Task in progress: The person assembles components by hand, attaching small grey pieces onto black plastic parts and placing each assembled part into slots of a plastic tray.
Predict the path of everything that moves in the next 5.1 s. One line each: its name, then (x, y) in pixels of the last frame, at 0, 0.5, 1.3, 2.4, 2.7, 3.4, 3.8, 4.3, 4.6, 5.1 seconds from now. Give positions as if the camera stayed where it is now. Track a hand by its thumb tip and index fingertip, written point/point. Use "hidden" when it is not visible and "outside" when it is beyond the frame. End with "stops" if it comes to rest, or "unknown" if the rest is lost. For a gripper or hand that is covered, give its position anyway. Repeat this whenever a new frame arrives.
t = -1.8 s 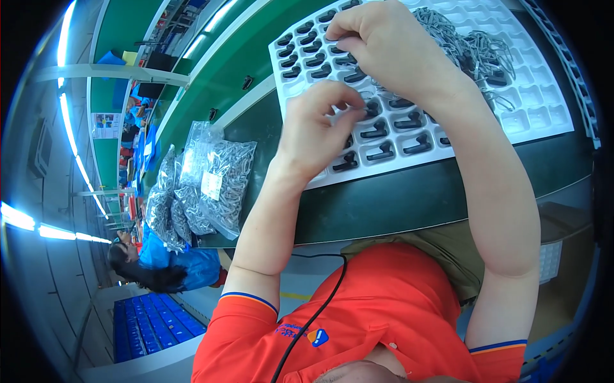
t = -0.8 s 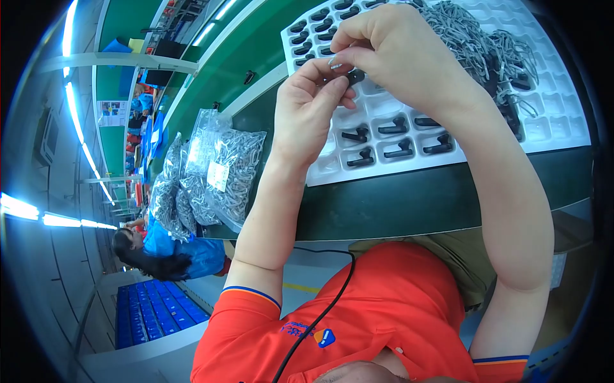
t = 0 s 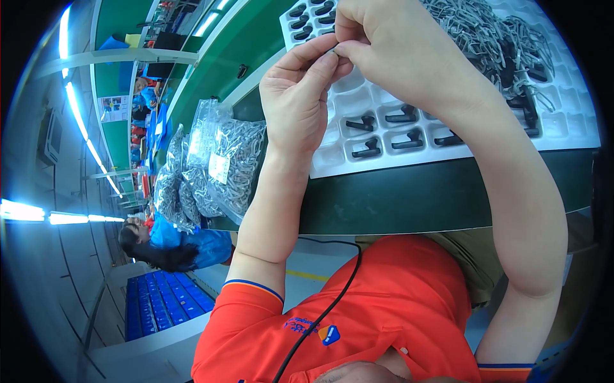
black earbud shell: (336, 51) (336, 47) (273, 52) (226, 77) stops
black earbud shell: (361, 124) (361, 124) (361, 124) (359, 124) (359, 125) (339, 90) (326, 69) (326, 65) (326, 61) (332, 61)
left hand: (332, 56)/(331, 35) (325, 55)/(327, 38) (268, 57)/(263, 52) (351, 128)/(360, 116) (350, 125)/(362, 114) (342, 73)/(345, 57) (342, 71)/(343, 61) (330, 69)/(328, 56) (331, 68)/(328, 48) (328, 67)/(328, 49)
right hand: (346, 41)/(353, 47) (344, 33)/(349, 32) (393, 51)/(393, 52) (401, 55)/(383, 54) (395, 62)/(379, 61) (329, 56)/(319, 51) (339, 63)/(346, 63) (341, 55)/(345, 54) (340, 48)/(341, 46) (342, 51)/(347, 49)

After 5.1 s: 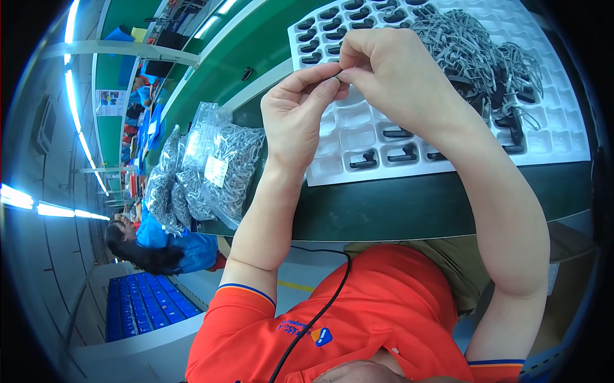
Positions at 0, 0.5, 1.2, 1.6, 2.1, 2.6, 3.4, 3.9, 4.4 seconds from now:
black earbud shell: (339, 77) (338, 77) (320, 62) (276, 47) (259, 62) stops
black earbud shell: (365, 161) (365, 161) (365, 161) (365, 161) (365, 161) (369, 156) (366, 164) (361, 167) (356, 143)
left hand: (333, 81)/(334, 64) (329, 81)/(333, 65) (315, 75)/(313, 58) (272, 51)/(267, 44) (351, 125)/(353, 115) (365, 157)/(376, 152) (358, 164)/(373, 162) (361, 172)/(372, 161) (358, 155)/(368, 135)
right hand: (349, 68)/(353, 66) (347, 68)/(350, 66) (364, 55)/(361, 48) (405, 51)/(405, 51) (396, 42)/(392, 44) (405, 34)/(403, 42) (385, 36)/(382, 33) (384, 33)/(377, 25) (376, 48)/(385, 45)

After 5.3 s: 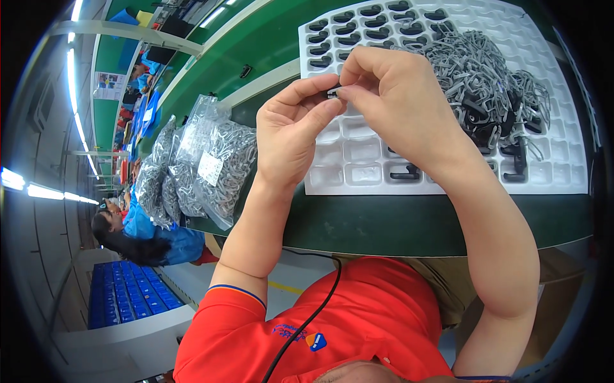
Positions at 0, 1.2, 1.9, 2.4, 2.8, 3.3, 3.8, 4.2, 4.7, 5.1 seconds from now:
black earbud shell: (333, 93) (277, 51) (252, 73) stops
black earbud shell: (392, 149) (392, 149) (407, 149) (373, 101) (353, 84) (349, 82) (354, 73) (356, 80) (313, 63) (294, 57)
small grey plastic strip: hidden hidden hidden (364, 58) (345, 80) (345, 81) (346, 72) hidden hidden hidden
left hand: (335, 101)/(336, 82) (273, 55)/(268, 47) (389, 147)/(400, 143) (361, 105)/(370, 94) (346, 86)/(348, 76) (348, 84)/(346, 65) (334, 87)/(338, 73) (333, 90)/(339, 77) (323, 87)/(327, 74) (333, 87)/(327, 76)
right hand: (352, 86)/(353, 84) (415, 40)/(412, 40) (390, 72)/(382, 68) (380, 61)/(382, 59) (359, 73)/(357, 75) (364, 72)/(362, 69) (359, 77)/(365, 72) (354, 83)/(357, 78) (344, 83)/(346, 77) (344, 88)/(349, 75)

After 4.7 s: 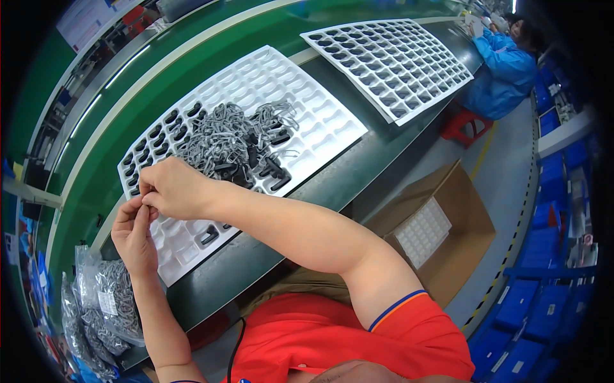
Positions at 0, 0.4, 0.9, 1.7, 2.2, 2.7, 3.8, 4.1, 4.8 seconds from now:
black earbud shell: (130, 195) (121, 193) (114, 190) (101, 211) stops
black earbud shell: (209, 236) (209, 236) (209, 236) (206, 239) (186, 212) (176, 203) (147, 202) (134, 211) (127, 218)
left hand: (143, 208)/(142, 197) (148, 205)/(142, 199) (113, 191)/(109, 188) (200, 243)/(207, 234) (179, 220)/(183, 208) (170, 211)/(172, 201) (153, 201)/(151, 195) (159, 199)/(153, 186) (163, 199)/(157, 182)
right hand: (151, 200)/(150, 195) (152, 203)/(152, 192) (176, 142)/(176, 137) (188, 174)/(188, 175) (174, 179)/(166, 178) (177, 174)/(170, 172) (153, 184)/(153, 181) (159, 186)/(160, 183) (164, 185)/(165, 180)

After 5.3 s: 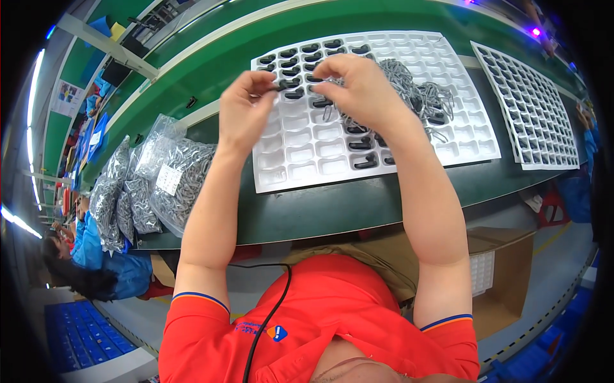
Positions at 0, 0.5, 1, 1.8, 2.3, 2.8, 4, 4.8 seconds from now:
black earbud shell: (283, 85) (235, 95) (198, 106) stops
black earbud shell: (295, 94) (295, 94) (287, 95) (288, 97) (294, 98) (301, 99) (223, 81) (255, 89)
left hand: (275, 91)/(276, 80) (243, 72)/(241, 66) (280, 100)/(288, 92) (278, 100)/(282, 89) (282, 99)/(288, 89) (284, 101)/(289, 93) (230, 81)/(227, 76) (310, 101)/(312, 85)
right hand: (319, 92)/(319, 85) (334, 105)/(324, 108) (310, 102)/(307, 100) (290, 97)/(292, 97) (296, 100)/(300, 99) (301, 99)/(303, 95) (330, 90)/(327, 90) (307, 94)/(307, 92)

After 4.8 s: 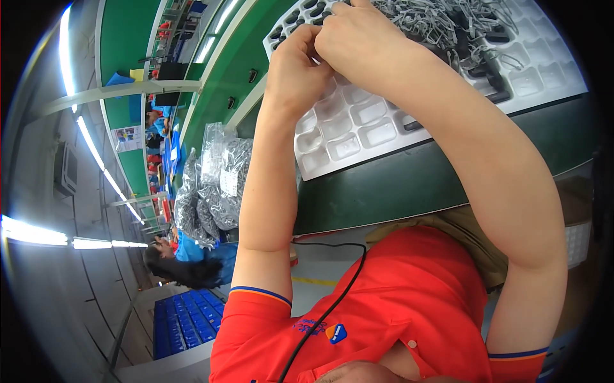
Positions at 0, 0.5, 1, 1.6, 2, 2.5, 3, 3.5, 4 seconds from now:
black earbud shell: (325, 61) (316, 61) (307, 74) (303, 70) (304, 63) (302, 69) (273, 63) (257, 60) hidden
left hand: (336, 59)/(330, 40) (340, 66)/(328, 38) (307, 76)/(298, 64) (297, 71)/(294, 62) (297, 68)/(293, 58) (298, 75)/(293, 55) (291, 79)/(289, 64) (255, 65)/(252, 57) (245, 61)/(237, 51)
right hand: (328, 52)/(331, 50) (330, 49)/(330, 37) (313, 58)/(318, 55) (305, 51)/(308, 53) (304, 42)/(307, 45) (312, 60)/(312, 57) (305, 69)/(306, 59) (304, 51)/(311, 37) (323, 35)/(328, 32)

